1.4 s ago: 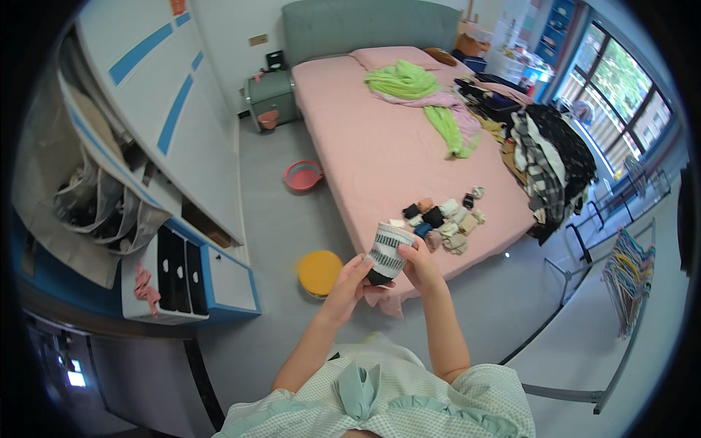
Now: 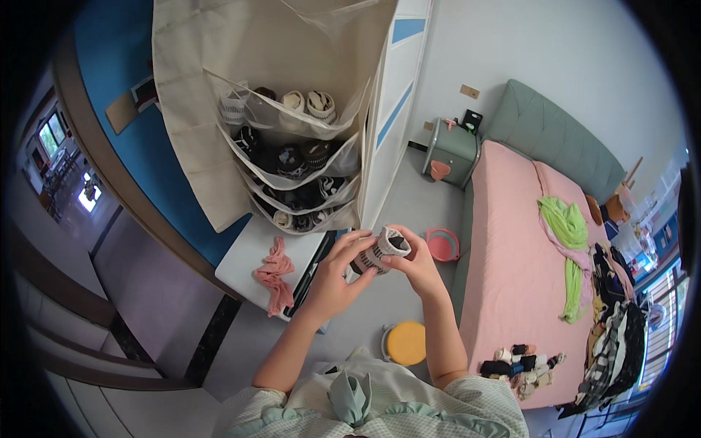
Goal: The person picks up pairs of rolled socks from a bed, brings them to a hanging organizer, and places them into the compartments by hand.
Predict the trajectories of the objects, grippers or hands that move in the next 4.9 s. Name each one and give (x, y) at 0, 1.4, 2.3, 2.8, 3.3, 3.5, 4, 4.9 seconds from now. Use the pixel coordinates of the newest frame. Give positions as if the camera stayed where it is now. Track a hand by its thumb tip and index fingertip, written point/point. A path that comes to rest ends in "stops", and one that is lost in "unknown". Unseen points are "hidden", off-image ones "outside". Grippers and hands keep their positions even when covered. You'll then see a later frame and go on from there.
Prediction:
white rolled socks with dark striped pattern: (380, 251) (341, 84) (346, 108) (352, 107) (352, 107) (352, 107) hidden hidden
left hand: (372, 271)/(373, 237) (328, 129)/(331, 122) (305, 120)/(314, 112) (282, 172)/(286, 162) (312, 255)/(317, 247) (326, 275)/(333, 268) (396, 360)/(407, 357) outside
right hand: (382, 261)/(381, 235) (344, 85)/(352, 70) (352, 114)/(358, 104) (334, 151)/(336, 139) (336, 252)/(338, 241) (349, 284)/(352, 274) (414, 381)/(421, 372) outside

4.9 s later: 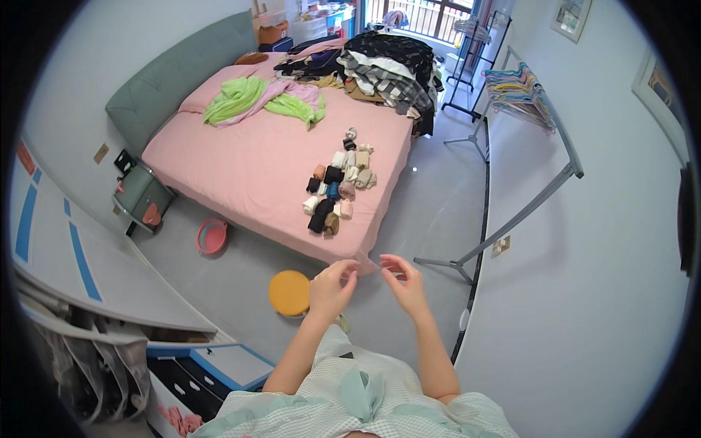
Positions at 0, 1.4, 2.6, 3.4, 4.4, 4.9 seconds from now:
white rolled socks with small dark motif: (350, 134) (350, 134) (349, 136) (346, 117) (314, 148) (319, 164)
left hand: (354, 274)/(356, 266) (348, 153)/(346, 150) (348, 145)/(349, 138) (348, 124)/(345, 121) (320, 156)/(308, 145) (332, 166)/(314, 161)
right hand: (383, 272)/(382, 257) (355, 151)/(355, 146) (351, 147)/(351, 144) (350, 122)/(351, 120) (325, 140)/(323, 140) (325, 167)/(314, 158)

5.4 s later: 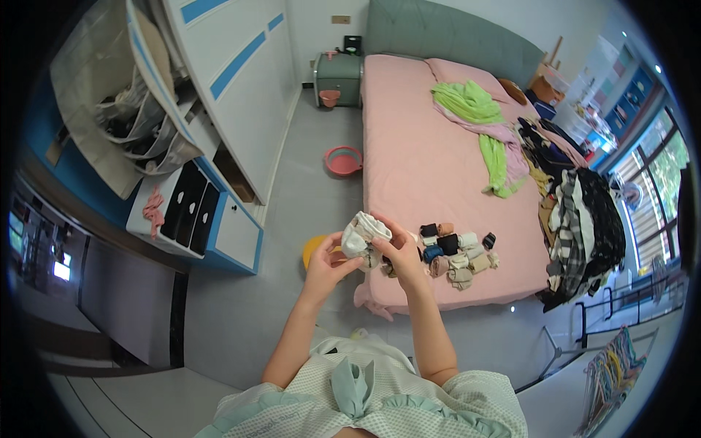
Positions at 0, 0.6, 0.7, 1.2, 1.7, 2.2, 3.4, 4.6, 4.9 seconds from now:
white rolled socks with small dark motif: (365, 237) (222, 216) (201, 214) (146, 203) (149, 149) (143, 104) (77, 67) (93, 82) (94, 83)
left hand: (361, 261)/(352, 234) (232, 235)/(228, 217) (211, 231)/(208, 216) (157, 218)/(157, 208) (156, 167)/(156, 159) (122, 123)/(123, 111) (85, 87)/(84, 84) (80, 92)/(78, 87) (100, 101)/(94, 92)
right hand: (372, 238)/(372, 219) (239, 226)/(239, 212) (218, 223)/(219, 211) (161, 208)/(163, 197) (158, 158)/(159, 147) (151, 110)/(155, 97) (81, 67)/(86, 55) (100, 83)/(97, 76) (102, 85)/(98, 74)

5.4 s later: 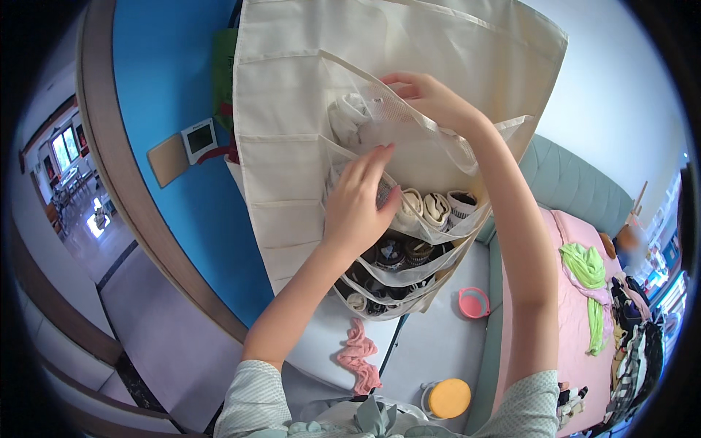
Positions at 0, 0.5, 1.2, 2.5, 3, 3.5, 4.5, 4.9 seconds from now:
left hand: (394, 188)/(391, 147) (367, 192)/(365, 164) (336, 179)/(329, 154) (420, 249)/(429, 238) (501, 336)/(508, 326) (538, 420)/(545, 415) (579, 412)/(580, 411) (574, 409)/(575, 409)
right hand: (386, 108)/(375, 95) (389, 145)/(409, 129) (372, 129)/(368, 135) (480, 226)/(476, 211) (525, 338)/(526, 327) (548, 428)/(550, 421) (574, 426)/(575, 422) (573, 424)/(574, 420)

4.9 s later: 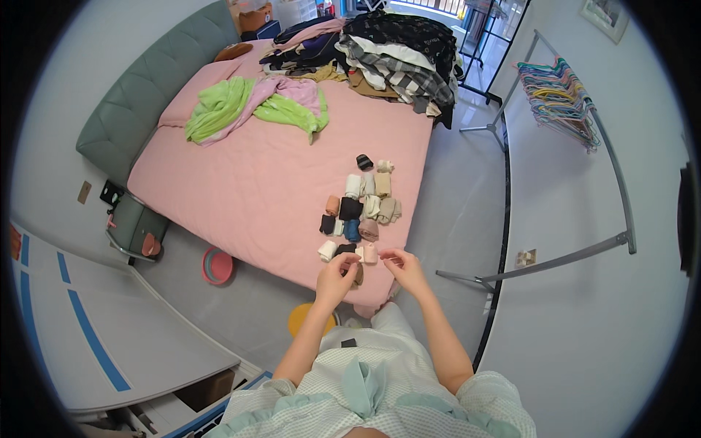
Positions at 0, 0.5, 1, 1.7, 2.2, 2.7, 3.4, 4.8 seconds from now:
cream rolled socks: (384, 166) (384, 166) (384, 166) (385, 168) (396, 157) (395, 184) (372, 249) (390, 325)
left hand: (354, 266)/(357, 260) (370, 213)/(371, 211) (376, 190)/(376, 185) (380, 182)/(376, 176) (387, 169)/(382, 167) (390, 204)/(382, 198) (373, 266)/(362, 246) (393, 328)/(365, 311)
right hand: (386, 260)/(382, 252) (397, 216)/(394, 212) (389, 196)/(389, 188) (383, 177)/(389, 173) (398, 171)/(402, 163) (401, 196)/(402, 183) (373, 252)/(376, 239) (387, 300)/(378, 295)

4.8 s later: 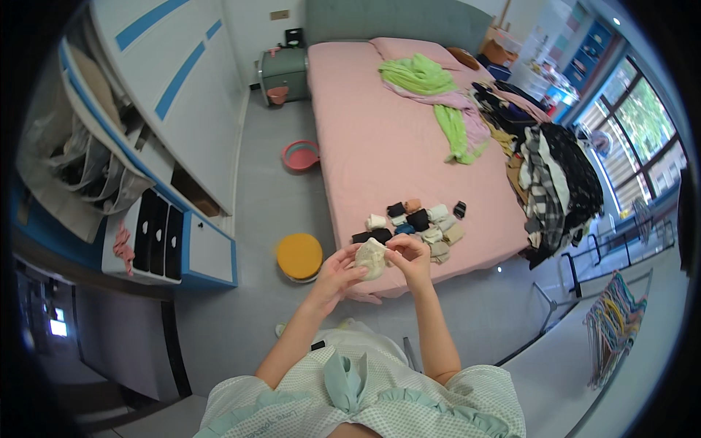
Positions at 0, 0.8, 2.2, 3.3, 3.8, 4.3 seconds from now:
cream rolled socks: (370, 260) (190, 268) (89, 186) hidden hidden (46, 124)
left hand: (366, 270)/(365, 246) (201, 283)/(185, 261) (97, 205)/(91, 194) (53, 128)/(52, 117) (49, 112)/(53, 113) (43, 119)/(48, 118)
right hand: (385, 255)/(385, 245) (192, 268)/(192, 246) (91, 186)/(88, 172) unknown

